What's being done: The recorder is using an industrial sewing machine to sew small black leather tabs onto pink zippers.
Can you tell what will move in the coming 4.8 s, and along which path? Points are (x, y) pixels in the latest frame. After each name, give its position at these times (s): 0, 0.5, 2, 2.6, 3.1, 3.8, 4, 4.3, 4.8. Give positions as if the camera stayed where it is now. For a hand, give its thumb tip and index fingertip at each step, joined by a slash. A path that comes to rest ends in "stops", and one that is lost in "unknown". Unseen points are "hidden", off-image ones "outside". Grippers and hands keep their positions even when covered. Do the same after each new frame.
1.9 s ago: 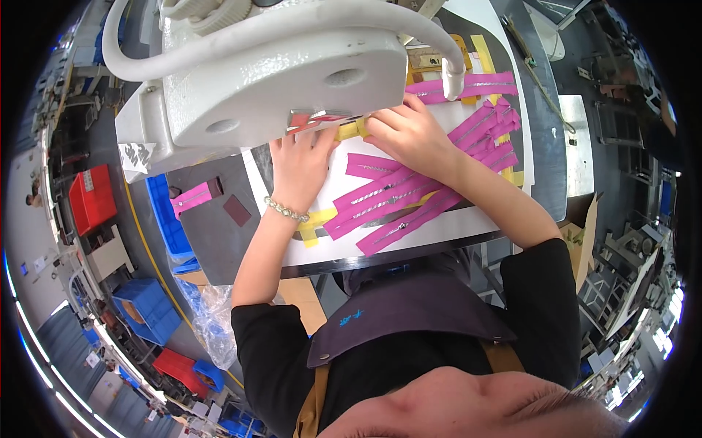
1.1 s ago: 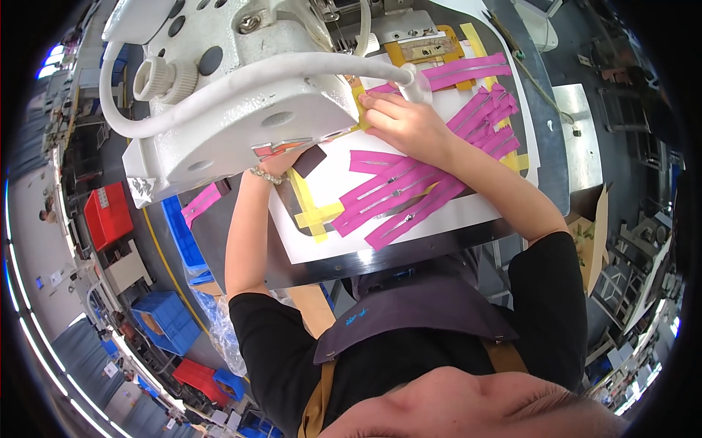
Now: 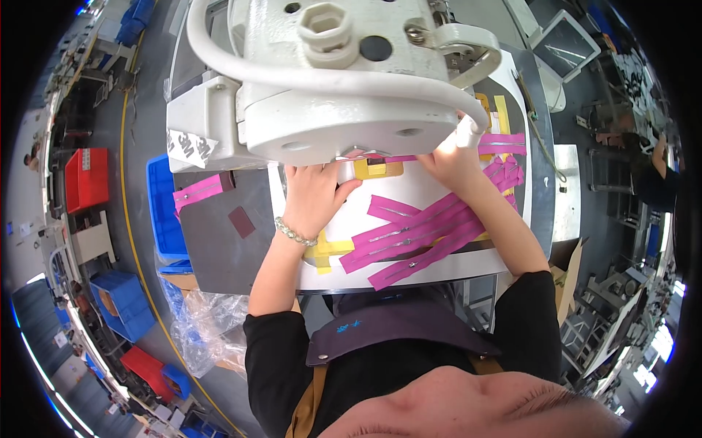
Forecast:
pink zipper with black tab: (485, 145) (490, 146) (395, 221) (388, 221) (386, 219) (353, 223) (324, 251) (327, 240) (329, 239)
left hand: (357, 185)/(342, 155) (342, 169)/(339, 159) (361, 201)/(362, 204) (372, 198)/(355, 209) (371, 196)/(351, 208) (311, 161)/(300, 180) (316, 168)/(293, 190) (322, 177)/(296, 197) (322, 179)/(311, 194)
right hand: (406, 148)/(412, 128) (412, 143)/(423, 119) (391, 209)/(397, 227) (380, 213)/(372, 221) (379, 213)/(371, 220) (387, 283)/(361, 272) (349, 320)/(323, 309) (355, 261)/(355, 252) (337, 181)/(339, 187)

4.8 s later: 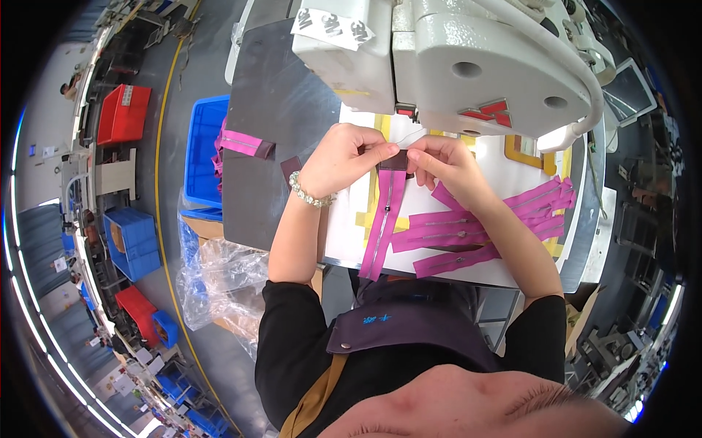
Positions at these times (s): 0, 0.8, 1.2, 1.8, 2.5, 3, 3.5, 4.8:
small black leather tab: (291, 169) (295, 169) (295, 176) (325, 192) (363, 202) (368, 198) (367, 201) (433, 244)
left hand: (394, 148)/(377, 161) (300, 182)/(286, 166) (303, 191)/(284, 167) (330, 190)/(330, 179) (389, 195)/(387, 192) (393, 192)/(391, 189) (390, 194)/(387, 191) (432, 262)/(430, 252)
right hand: (410, 154)/(407, 162) (409, 155)/(413, 164) (410, 154)/(413, 165) (410, 162)/(417, 178) (410, 176)/(409, 184) (413, 170)/(411, 181) (411, 172)/(410, 182) (439, 254)/(443, 250)

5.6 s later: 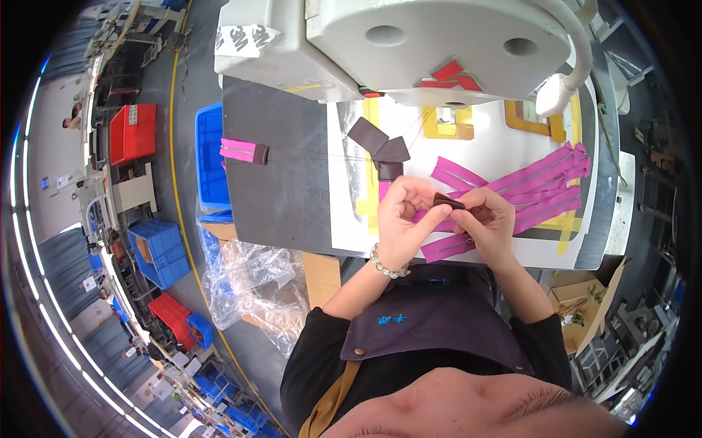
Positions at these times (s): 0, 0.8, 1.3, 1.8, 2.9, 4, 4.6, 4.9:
small black leather tab: (448, 203) (455, 197) (453, 199) (456, 199) (445, 118) stops
left hand: (442, 206)/(432, 198) (452, 201)/(434, 209) (451, 200)/(437, 209) (452, 199)/(435, 210) (421, 145)/(421, 135) (421, 136)/(438, 118) (418, 137)/(435, 122) (417, 141)/(437, 123)
right hand: (452, 215)/(456, 209) (456, 207)/(462, 201) (455, 208)/(463, 205) (458, 204)/(464, 205) (446, 125)/(459, 137) (453, 116)/(464, 118) (483, 136)/(462, 122) (477, 139)/(457, 127)

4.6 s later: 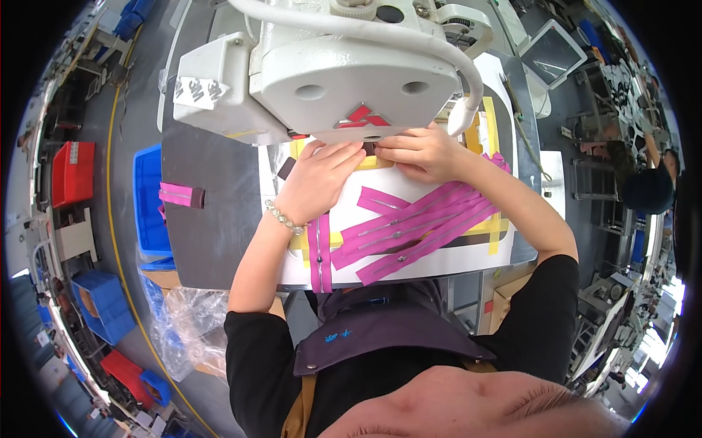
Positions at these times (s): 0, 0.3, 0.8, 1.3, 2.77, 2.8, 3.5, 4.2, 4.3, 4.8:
pink zipper: (417, 208) (417, 208) (417, 208) (425, 208) (448, 145) (447, 145) (429, 141) (467, 135) (471, 136) (484, 138)
left hand: (344, 171)/(359, 155) (343, 175)/(361, 156) (346, 209)/(355, 188) (370, 240)/(370, 225) (405, 200)/(409, 164) (405, 201)/(407, 163) (411, 214)/(399, 160) (395, 213)/(394, 181) (397, 213)/(395, 179) (399, 224)/(394, 185)
right hand: (405, 162)/(385, 152) (400, 166)/(380, 157) (430, 184)/(421, 163) (448, 205)/(443, 191) (475, 153)/(469, 136) (473, 153)/(466, 137) (433, 132)/(430, 117) (413, 153)/(403, 144) (417, 155)/(406, 146) (426, 167)/(407, 151)

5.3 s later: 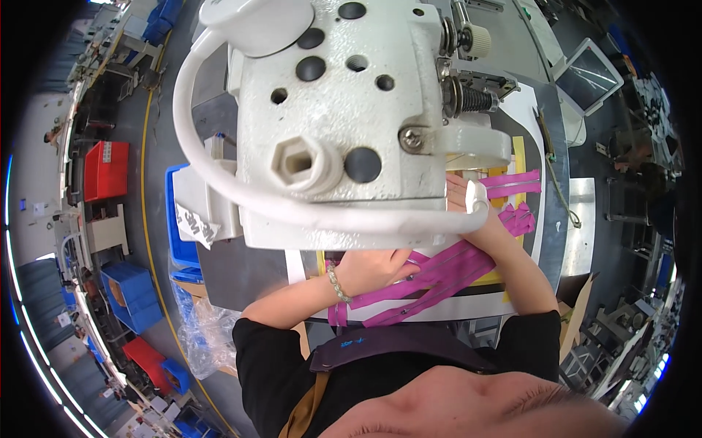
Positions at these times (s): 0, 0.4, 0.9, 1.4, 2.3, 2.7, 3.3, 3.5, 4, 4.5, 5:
pink zipper: (496, 186) (523, 182) (519, 180) (516, 177) (514, 188) (513, 190) (512, 192) (512, 192) (510, 186) (525, 186) (524, 185)
left hand: (413, 269)/(412, 235) (407, 274)/(413, 233) (410, 277)/(415, 236) (409, 276)/(417, 238) (418, 268)/(418, 234) (414, 277)/(416, 239) (378, 284)/(380, 250) (436, 272)/(441, 241) (399, 248)/(406, 227) (373, 222)/(371, 201) (370, 223)/(372, 211)
right hand: (442, 210)/(421, 195) (436, 215)/(421, 199) (440, 213)/(423, 196) (439, 213)/(423, 194) (441, 217)/(430, 197) (445, 210)/(431, 193) (441, 216)/(430, 201) (441, 219)/(432, 203) (420, 222)/(415, 203) stops

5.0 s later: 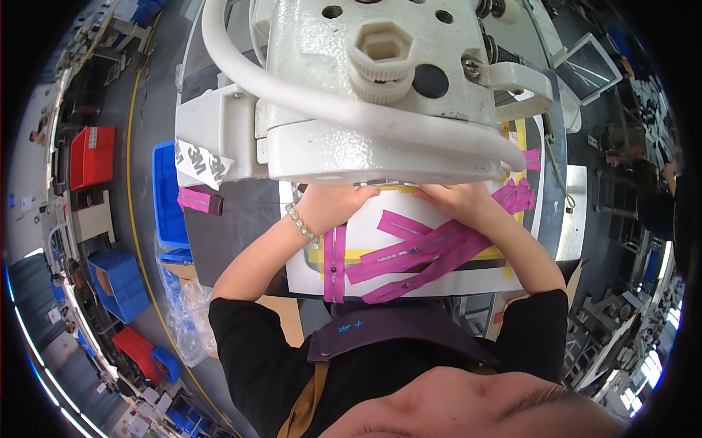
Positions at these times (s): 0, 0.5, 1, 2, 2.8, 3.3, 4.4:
pink zipper: (530, 160) (496, 164) (492, 164) (473, 161) stops
left hand: (373, 193)/(374, 180) (372, 190)/(383, 172) (370, 186)/(387, 171) (374, 184)/(379, 171) (371, 187)/(385, 168) (372, 187)/(390, 169) (362, 181)/(376, 161)
right hand: (423, 192)/(420, 176) (421, 191)/(418, 173) (421, 191)/(417, 172) (412, 185)/(402, 167) (413, 189)/(411, 175) (413, 190)/(412, 176) (404, 185)/(400, 164)

